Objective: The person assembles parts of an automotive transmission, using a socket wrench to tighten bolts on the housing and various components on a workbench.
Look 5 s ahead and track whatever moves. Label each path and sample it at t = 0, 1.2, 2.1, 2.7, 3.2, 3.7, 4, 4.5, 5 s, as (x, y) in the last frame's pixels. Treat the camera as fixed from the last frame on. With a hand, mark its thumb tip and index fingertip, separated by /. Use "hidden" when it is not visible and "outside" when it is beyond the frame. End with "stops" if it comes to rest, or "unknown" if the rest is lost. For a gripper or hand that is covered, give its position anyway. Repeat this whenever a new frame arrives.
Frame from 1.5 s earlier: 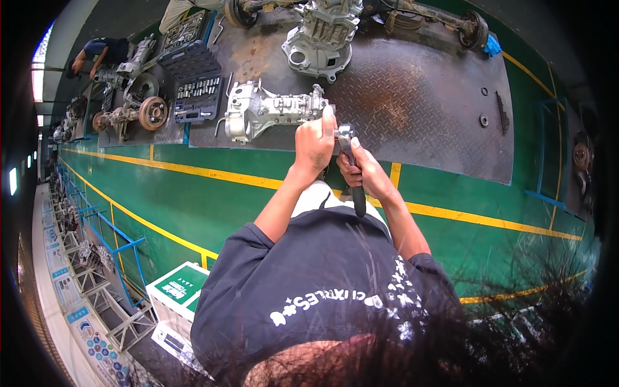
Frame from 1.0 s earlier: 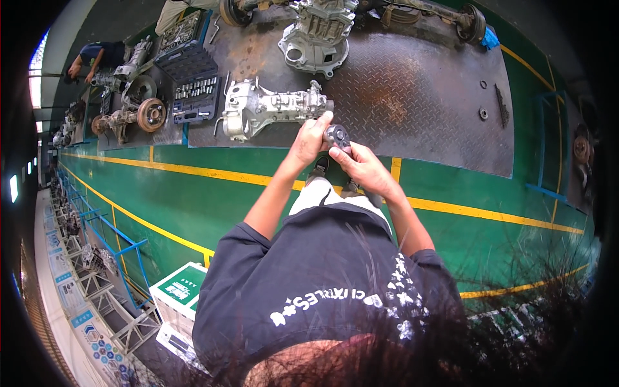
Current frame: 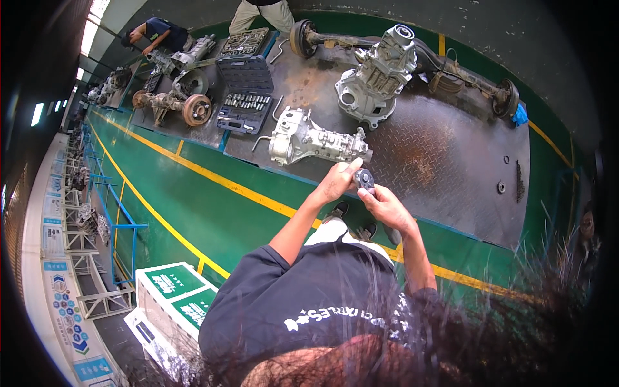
ratchet wrench with black grip: (374, 197) (373, 175) (361, 202) (362, 201) (367, 201) (383, 187) (362, 175) (334, 191) (278, 168)
left hand: (360, 160)/(351, 184) (355, 167)/(356, 188) (348, 154)/(340, 176) (354, 143)/(363, 163) (357, 150)/(359, 170) (361, 160)/(372, 167) (331, 138)/(338, 132) (305, 149)/(304, 140) (259, 145)/(264, 137)
right hand: (360, 192)/(363, 201) (382, 160)/(389, 163) (357, 182)/(367, 216) (348, 195)/(360, 209) (363, 197)/(363, 207) (390, 197)/(400, 199) (356, 198)/(363, 209) (322, 204)/(330, 216) (271, 183)/(282, 190)

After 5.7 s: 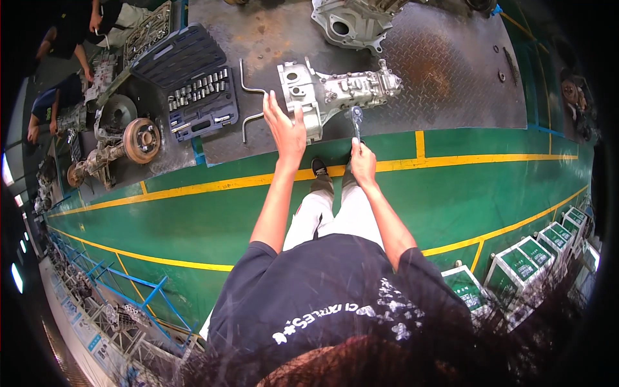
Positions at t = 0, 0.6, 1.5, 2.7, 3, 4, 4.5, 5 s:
ratchet wrench with black grip: (358, 134) (351, 129) (349, 131) (353, 131) (352, 131) (364, 127) (361, 127) (348, 144)
left hand: (300, 108)/(274, 93) (301, 101)/(280, 90) (294, 101)/(281, 91) (288, 90)/(278, 82) (292, 91)/(281, 82) (293, 91)/(282, 81) (339, 101)/(337, 85) (355, 108)/(359, 86)
right hand: (354, 141)/(354, 155) (344, 132)/(348, 141) (338, 143)/(343, 150) (349, 151)/(363, 157) (344, 151)/(356, 158) (367, 141)/(374, 149) (360, 144)/(365, 152) (334, 147)/(337, 154)

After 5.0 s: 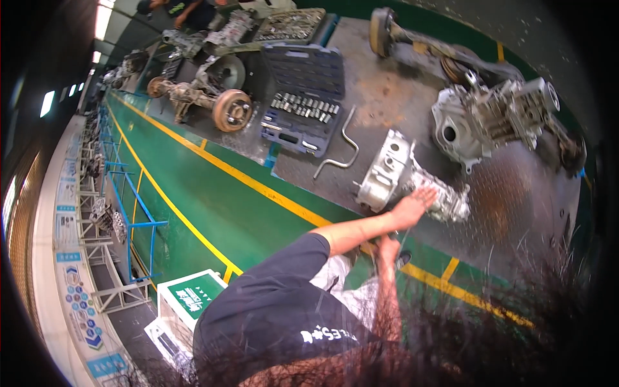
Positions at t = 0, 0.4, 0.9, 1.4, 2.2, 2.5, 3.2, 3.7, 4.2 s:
ratchet wrench with black grip: (393, 235) (409, 237) (413, 231) (405, 231) (420, 229) (415, 230) (408, 231) (427, 221) (424, 218)
left hand: (417, 209)/(431, 192) (424, 206)/(435, 183) (428, 204)/(433, 182) (426, 203)/(433, 180) (426, 202)/(435, 180) (426, 202)/(436, 180) (425, 202)/(436, 180) (427, 198)/(436, 174) (432, 195)/(438, 180)
right hand: (380, 231)/(379, 238) (399, 236)/(399, 246) (404, 240)/(406, 250) (395, 235)/(394, 243) (416, 239)/(419, 243) (408, 239)/(408, 244) (399, 236)/(400, 245) (426, 233)/(428, 233) (423, 229)/(425, 230)

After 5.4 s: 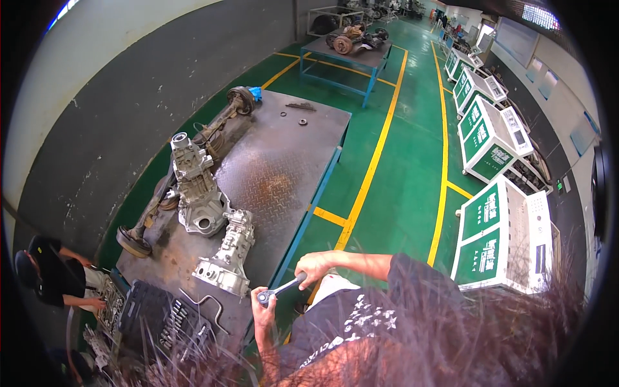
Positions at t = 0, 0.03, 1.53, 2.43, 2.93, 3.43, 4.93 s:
ratchet wrench with black grip: (284, 286) (284, 289) (244, 308) (246, 320) (252, 315) (265, 319) (283, 283)
left hand: (275, 296)/(266, 290) (274, 299)/(265, 292) (235, 317)/(228, 316) (236, 328)/(229, 328) (238, 323)/(236, 322) (272, 322)/(261, 321) (289, 286)/(277, 280)
right hand: (303, 290)/(305, 280) (302, 292)/(304, 281) (263, 301)/(262, 289) (232, 305)/(254, 318) (239, 304)/(261, 314) (263, 324)/(268, 319) (286, 285)/(294, 279)

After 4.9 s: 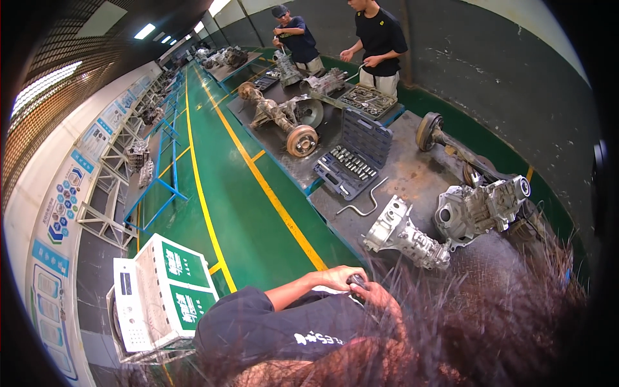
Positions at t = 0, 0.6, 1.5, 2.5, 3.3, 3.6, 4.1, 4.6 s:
ratchet wrench with black grip: (358, 284) (339, 220) (345, 204) (394, 189) stops
chrome socket: hidden hidden (325, 209) (282, 229) (285, 225) (297, 213) (323, 178) hidden
bent steel speed handle: (373, 209) (373, 209) (373, 209) (373, 209) (367, 214) (367, 207) (333, 179) (356, 236)
left hand: (353, 288)/(365, 279) (336, 221)/(336, 214) (330, 210)/(328, 209) (292, 229)/(288, 234) (294, 225)/(290, 230) (305, 213)/(302, 218) (333, 181)/(336, 179) (349, 224)/(345, 223)
right hand: (354, 286)/(359, 295) (336, 217)/(339, 235) (350, 193)/(341, 207) (393, 193)/(398, 195) (370, 208)/(375, 205) (368, 200)/(371, 199) (332, 190)/(332, 195) (359, 281)/(349, 267)

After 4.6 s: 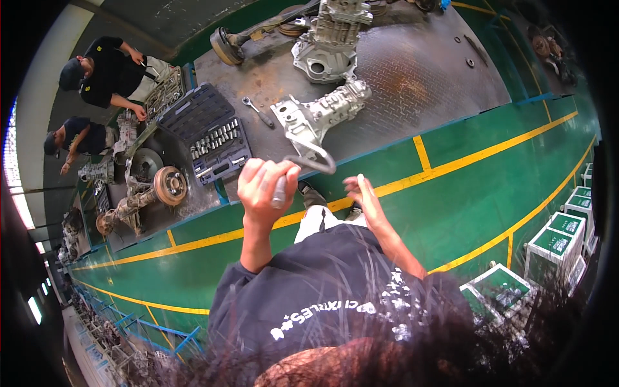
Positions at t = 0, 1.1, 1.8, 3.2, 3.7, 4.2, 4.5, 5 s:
chrome socket: hidden (356, 192) (333, 204) (310, 183) (337, 185) (315, 144) (284, 116) (248, 84)
bent steel speed handle: (325, 159) (467, 192) (457, 189) (430, 196) (479, 162) (461, 66) outside outside
left hand: (293, 164)/(291, 169) (360, 200)/(362, 183) (349, 197)/(352, 183) (268, 177)/(306, 178) (316, 199)/(323, 186) (311, 157)/(307, 140) (282, 127)/(271, 112) (247, 94)/(248, 80)
right hand: (355, 181)/(333, 186) (505, 177)/(464, 179) (497, 174)/(453, 176) (415, 135)/(413, 156) (445, 113)/(442, 116) (429, 55)/(441, 61) outside/(376, 2) outside

